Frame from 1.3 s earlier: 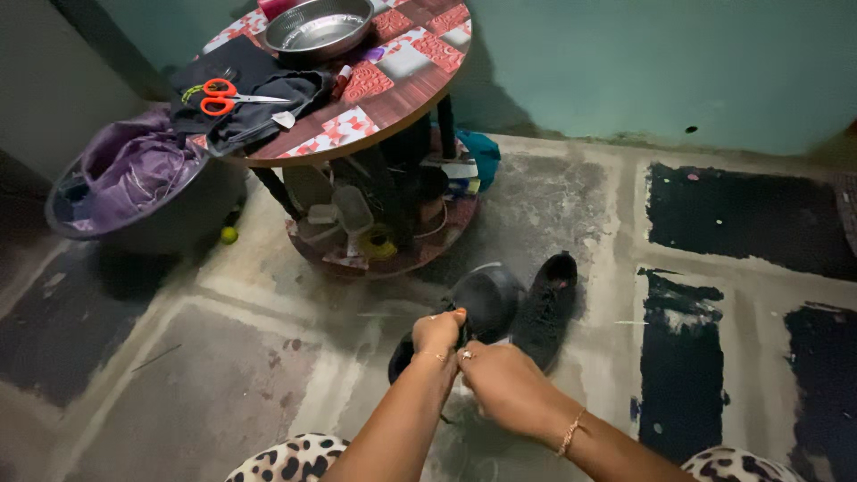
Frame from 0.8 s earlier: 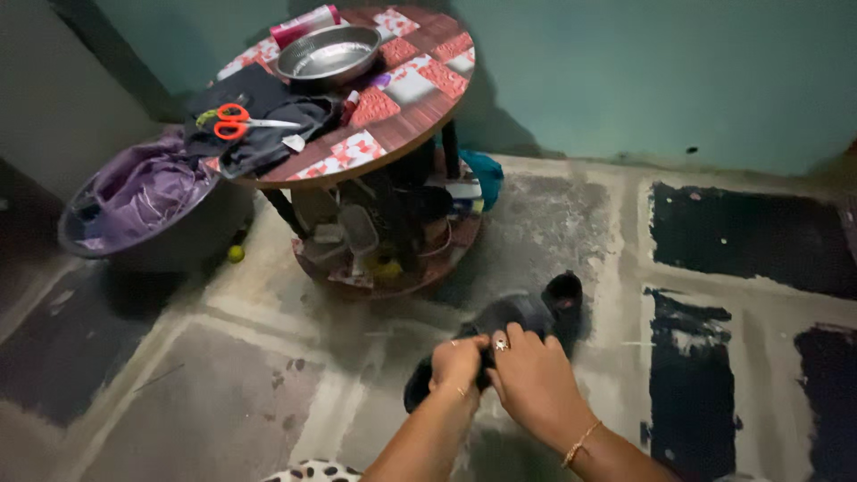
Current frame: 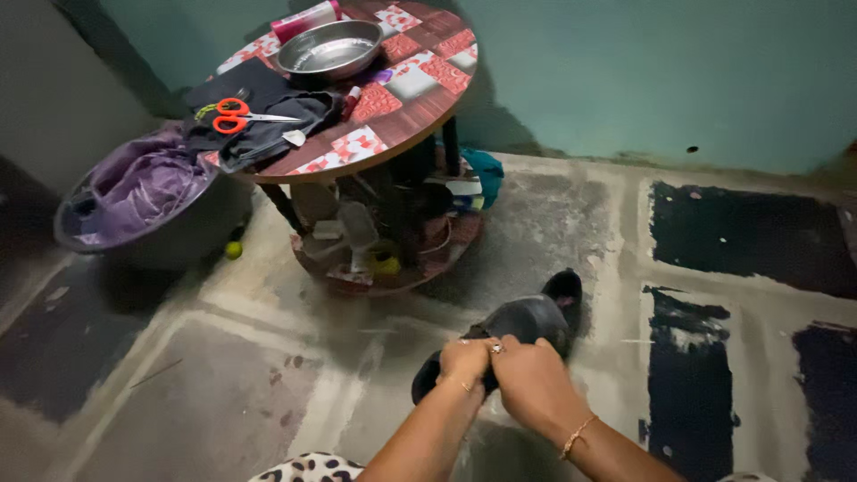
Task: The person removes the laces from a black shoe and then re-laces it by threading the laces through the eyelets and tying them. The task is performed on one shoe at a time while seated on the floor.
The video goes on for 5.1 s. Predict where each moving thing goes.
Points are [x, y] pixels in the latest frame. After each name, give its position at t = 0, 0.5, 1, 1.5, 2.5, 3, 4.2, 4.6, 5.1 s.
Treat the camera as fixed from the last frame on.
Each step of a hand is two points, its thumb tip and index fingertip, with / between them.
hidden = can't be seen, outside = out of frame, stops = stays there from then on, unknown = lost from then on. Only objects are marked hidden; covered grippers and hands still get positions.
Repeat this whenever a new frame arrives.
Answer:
black shoe: [493, 343] [446, 308] [472, 306] [484, 319] [494, 328] [493, 334] [488, 330] [490, 343] [490, 343]
black shoelace: hidden [460, 337] [470, 378] [486, 393] [487, 399] [490, 402] hidden hidden hidden
left hand: [489, 346]/[491, 345] [438, 304]/[431, 306] [454, 298]/[456, 300] [479, 320]/[480, 320] [484, 334]/[492, 332] [495, 337]/[501, 340] [479, 333]/[477, 332] [491, 347]/[491, 351] [491, 344]/[486, 351]
right hand: [508, 370]/[499, 361] [473, 382]/[484, 374] [481, 350]/[490, 335] [488, 355]/[503, 345] [500, 347]/[505, 336] [504, 360]/[509, 355] [501, 368]/[506, 361] [506, 365]/[511, 362] [501, 374]/[502, 371]

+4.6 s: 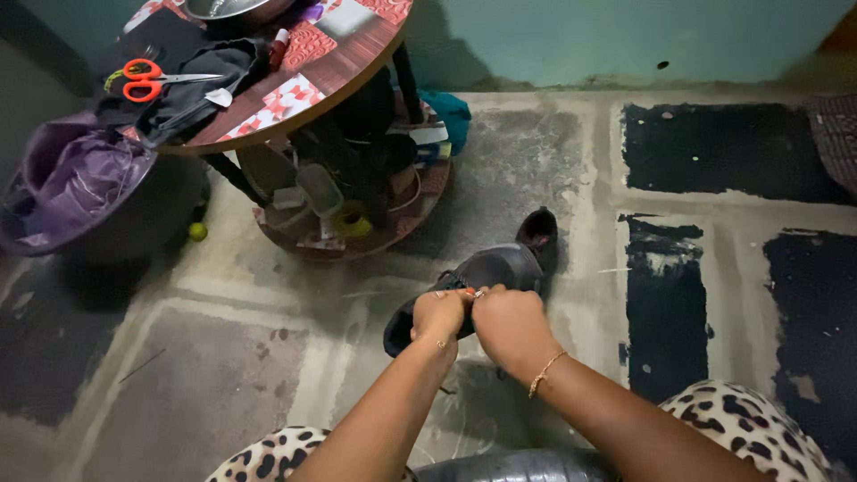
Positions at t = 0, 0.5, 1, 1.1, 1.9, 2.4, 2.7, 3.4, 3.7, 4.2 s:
black shoe: [467, 291] [468, 290] [425, 278] [418, 277] [458, 275] [468, 285] [463, 288] [465, 287] [462, 293] [458, 288]
black shoelace: hidden hidden [427, 339] [417, 349] hidden hidden [471, 355] [471, 356] [471, 357] [433, 385]
left hand: [469, 294]/[469, 298] [469, 291]/[465, 298] [418, 276]/[416, 279] [408, 275]/[406, 279] [451, 273]/[452, 276] [466, 290]/[472, 291] [460, 291]/[466, 291] [461, 290]/[462, 294] [461, 289]/[459, 294] [454, 288]/[453, 289]
right hand: [483, 310]/[489, 307] [479, 320]/[481, 317] [433, 426]/[449, 418] [425, 454]/[438, 445] [463, 324]/[477, 307] [483, 314]/[485, 310] [473, 314]/[475, 313] [470, 316]/[472, 311] [462, 312]/[469, 316] [457, 316]/[463, 320]

